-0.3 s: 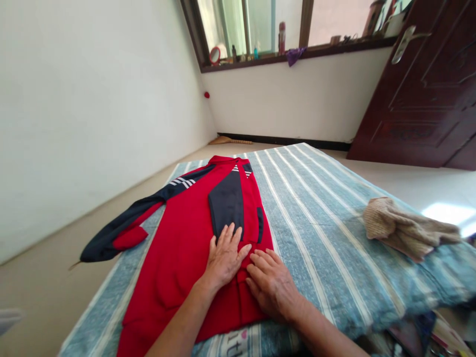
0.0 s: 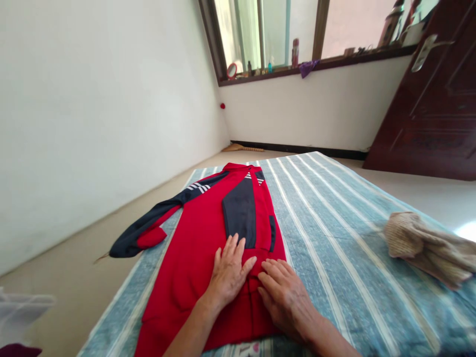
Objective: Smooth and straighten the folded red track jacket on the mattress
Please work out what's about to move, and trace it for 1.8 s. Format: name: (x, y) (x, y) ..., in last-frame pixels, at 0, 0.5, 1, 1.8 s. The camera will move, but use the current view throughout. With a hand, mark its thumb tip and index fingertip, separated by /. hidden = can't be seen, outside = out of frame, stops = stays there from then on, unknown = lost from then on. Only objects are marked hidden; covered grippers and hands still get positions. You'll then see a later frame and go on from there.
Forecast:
left hand: (251, 257)/(245, 240) (247, 265)/(242, 245) (171, 291)/(163, 279) (154, 315)/(157, 304)
right hand: (262, 285)/(255, 281) (251, 252)/(251, 238) (253, 254)/(254, 241) (254, 256)/(256, 244)

